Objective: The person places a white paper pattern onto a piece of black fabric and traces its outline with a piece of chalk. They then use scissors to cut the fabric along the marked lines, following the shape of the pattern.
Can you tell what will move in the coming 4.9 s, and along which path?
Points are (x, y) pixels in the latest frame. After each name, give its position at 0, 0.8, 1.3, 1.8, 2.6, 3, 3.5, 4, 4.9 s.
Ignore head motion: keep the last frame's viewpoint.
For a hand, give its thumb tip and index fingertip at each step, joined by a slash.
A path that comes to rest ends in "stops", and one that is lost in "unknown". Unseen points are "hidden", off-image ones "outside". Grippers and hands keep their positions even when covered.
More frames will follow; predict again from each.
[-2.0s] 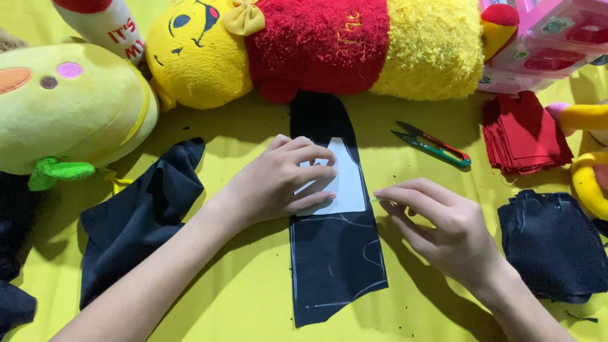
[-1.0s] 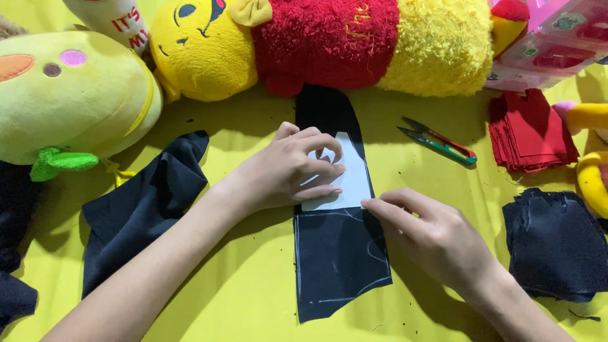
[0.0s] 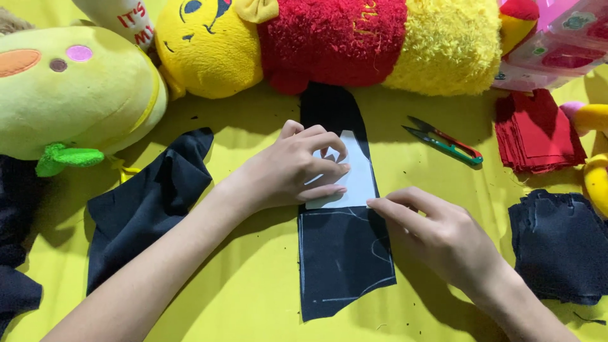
white paper pattern: (349, 176) (342, 174) (341, 162) (337, 168) (330, 166) (331, 151) (330, 174) (344, 172) (367, 187)
round pale green chalk: (370, 206) (349, 196) (370, 184) (378, 180) (333, 192) (299, 220) (296, 186) (338, 150) (380, 173)
left hand: (344, 193)/(340, 179) (344, 194)/(336, 179) (340, 188)/(340, 187) (374, 231)/(354, 188) (386, 235)/(353, 187) (392, 235)/(352, 211) (396, 240)/(352, 189) (395, 249)/(358, 197) (303, 144)/(303, 134)
right hand: (395, 214)/(373, 204) (357, 201)/(354, 193) (375, 191)/(372, 175) (382, 186)/(385, 176) (335, 196)/(335, 186) (302, 221)/(298, 220) (306, 188)/(293, 186) (351, 157)/(338, 149) (375, 198)/(368, 178)

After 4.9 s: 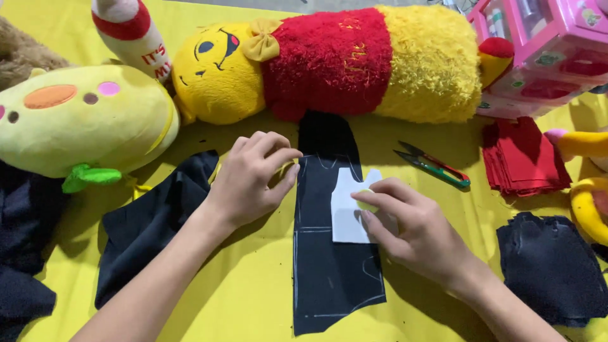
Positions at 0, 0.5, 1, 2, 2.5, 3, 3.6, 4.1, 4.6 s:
chalk-marked black fabric strip: (325, 231) (325, 231) (325, 231) (316, 223) (322, 218) (350, 210) (374, 281) (325, 219) (328, 215)
white paper pattern: (355, 207) (392, 163) (399, 170) stops
round pale green chalk: (366, 195) (399, 163) (377, 184) stops
red and green thread snips: (434, 165) (434, 165) (434, 165) (445, 167) (419, 179) (415, 196) (408, 221) (414, 198) (394, 222)
left hand: (297, 167)/(297, 158) (300, 174)/(294, 156) (305, 180)/(296, 150) (295, 180)/(305, 135) (304, 183)/(292, 127) (274, 155)/(288, 133) (366, 266)/(368, 212) (313, 190)/(309, 196) (323, 207)/(307, 147)
right hand: (362, 217)/(355, 199) (395, 179)/(394, 166) (417, 169)/(423, 140) (433, 170)/(451, 161) (399, 184)/(400, 173) (415, 242)/(377, 232) (395, 250)/(380, 250) (386, 179)/(374, 190) (359, 223)/(349, 209)

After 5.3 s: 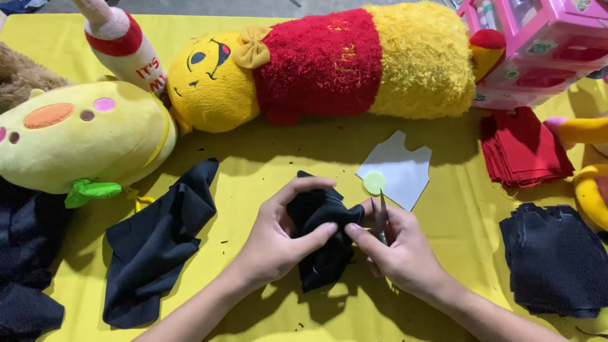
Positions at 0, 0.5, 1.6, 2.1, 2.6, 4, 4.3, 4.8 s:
red and green thread snips: (382, 221) (375, 218) (357, 213) stops
left hand: (334, 225)/(334, 186) (332, 215)/(318, 202) (333, 217)/(328, 187) (331, 219)/(328, 187) (329, 216)/(324, 186) (331, 220)/(326, 181) stops
right hand: (348, 227)/(355, 230) (344, 229)/(350, 223) (364, 216)/(353, 241) (362, 223)/(341, 231) (362, 221)/(337, 218) (366, 220)/(343, 221) (359, 220)/(361, 250) (365, 220)/(341, 222)

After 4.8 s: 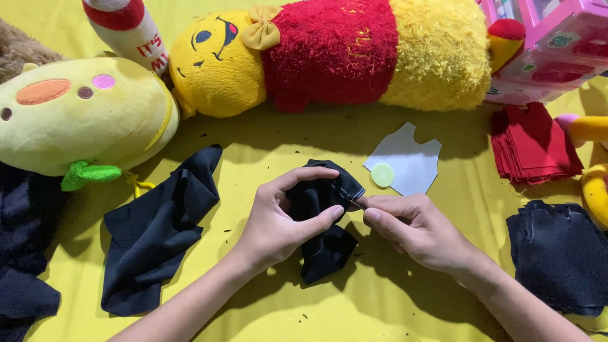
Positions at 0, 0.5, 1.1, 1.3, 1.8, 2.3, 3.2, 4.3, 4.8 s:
right hand: (372, 213)/(348, 214) (369, 213)/(363, 242) (366, 210)/(384, 242) (366, 211)/(378, 242) (364, 212)/(378, 247) (366, 209)/(380, 242) (365, 208)/(376, 240) (366, 206)/(382, 245) (368, 213)/(368, 241)

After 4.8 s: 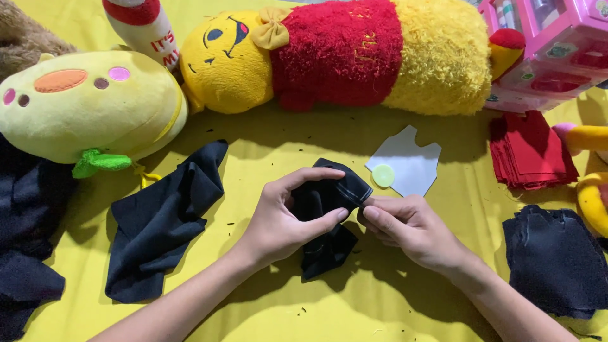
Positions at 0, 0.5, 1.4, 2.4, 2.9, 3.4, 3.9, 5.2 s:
red and green thread snips: (363, 207) (361, 202) (362, 205) hidden hidden (361, 207) hidden (389, 199)
left hand: (346, 215)/(343, 170) (343, 212)/(341, 167) (347, 217)/(344, 171) (348, 219)/(347, 174) (349, 221)/(349, 175) (341, 203)/(337, 159) (343, 213)/(342, 170) (319, 185)/(314, 139)
right hand: (369, 210)/(368, 238) (367, 209)/(342, 215) (366, 207)/(369, 238) (364, 207)/(376, 239) (364, 207)/(378, 238) (365, 204)/(383, 237) (365, 213)/(379, 243) (390, 184)/(385, 214)

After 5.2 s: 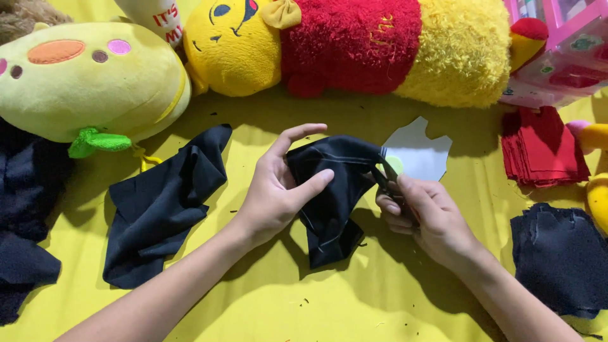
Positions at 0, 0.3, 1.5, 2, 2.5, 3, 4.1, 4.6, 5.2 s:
chalk-marked black fabric strip: (333, 192) (334, 191) (335, 189) (332, 199) (328, 200) (335, 202) stops
red and green thread snips: (399, 192) (404, 184) (407, 188) (395, 199) (372, 197) (359, 204) stops
left hand: (328, 174)/(324, 126) (341, 197)/(327, 124) (338, 192)/(330, 120) (338, 184)/(304, 104) (343, 192)/(320, 111) (345, 216)/(355, 154) (347, 222)/(358, 153) stops
right hand: (400, 177)/(394, 207) (376, 195)/(369, 189) (368, 203)/(381, 195) (358, 213)/(372, 209) (381, 200)/(379, 232) (371, 210)/(379, 238) (368, 210)/(395, 238) stops

